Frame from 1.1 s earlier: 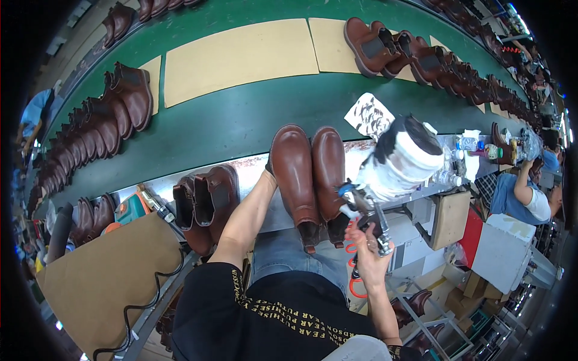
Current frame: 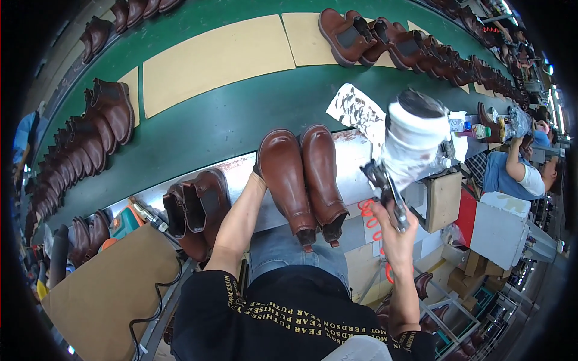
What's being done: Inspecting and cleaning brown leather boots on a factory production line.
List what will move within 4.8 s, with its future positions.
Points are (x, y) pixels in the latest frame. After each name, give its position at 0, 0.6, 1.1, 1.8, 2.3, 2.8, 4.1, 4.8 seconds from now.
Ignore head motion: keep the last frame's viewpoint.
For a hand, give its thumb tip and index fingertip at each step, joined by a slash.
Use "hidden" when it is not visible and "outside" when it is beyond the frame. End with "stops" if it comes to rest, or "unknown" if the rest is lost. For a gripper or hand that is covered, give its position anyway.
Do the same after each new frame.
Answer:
pair of brown leather boots: (303, 180) (299, 178) (293, 178) (295, 172) (290, 173) (306, 157) (309, 155) (290, 170)
spray gun with white wrapped cup: (403, 161) (384, 159) (391, 151) (377, 139) (377, 139) (401, 148) (429, 164) (378, 140)
left hand: (279, 152)/(288, 146) (278, 146)/(286, 139) (277, 146)/(282, 137) (255, 175)/(254, 169) (284, 202)/(283, 174) (334, 185)/(305, 156) (305, 180)/(297, 147) (293, 199)/(273, 175)
right hand: (371, 209)/(379, 194) (361, 211)/(372, 217) (364, 191)/(366, 199) (351, 192)/(357, 182) (339, 186)/(342, 177) (379, 179)/(377, 175) (385, 218)/(393, 193) (362, 167)/(368, 163)

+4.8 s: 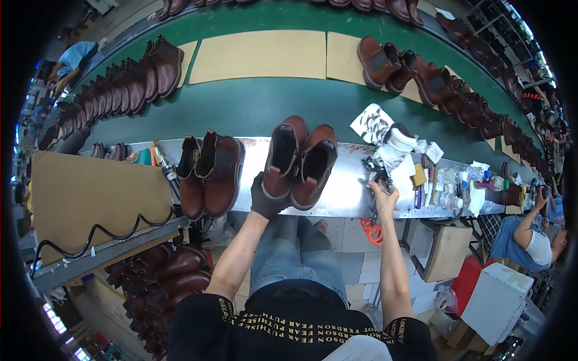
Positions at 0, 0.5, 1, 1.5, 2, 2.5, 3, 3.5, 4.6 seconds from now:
pair of brown leather boots: (298, 164) (284, 164) (297, 180) (301, 159) (295, 147) (293, 133) (279, 123) (223, 57) (188, 39)
spray gun with white wrapped cup: (389, 158) (387, 153) (387, 153) (393, 161) (354, 142) (380, 164) (383, 162) (391, 170) (389, 173)
pair of brown leather boots: (386, 66) (386, 66) (386, 66) (386, 66) (386, 66) (386, 66) (386, 66) (386, 66) (367, 54)
left hand: (294, 192)/(282, 165) (266, 161)/(271, 144) (299, 217)/(304, 197) (295, 171)/(297, 156) (290, 152)/(293, 138) (274, 135)/(280, 128) (216, 140)/(216, 131) (118, 137)/(118, 130) (203, 41)/(210, 35)
right hand: (369, 184)/(376, 183) (301, 191)/(302, 184) (382, 183)/(403, 169) (371, 189)/(375, 185) (331, 204)/(338, 184) (348, 221)/(359, 200) (354, 217)/(358, 214) (375, 191)/(379, 189) (373, 81)/(376, 72)

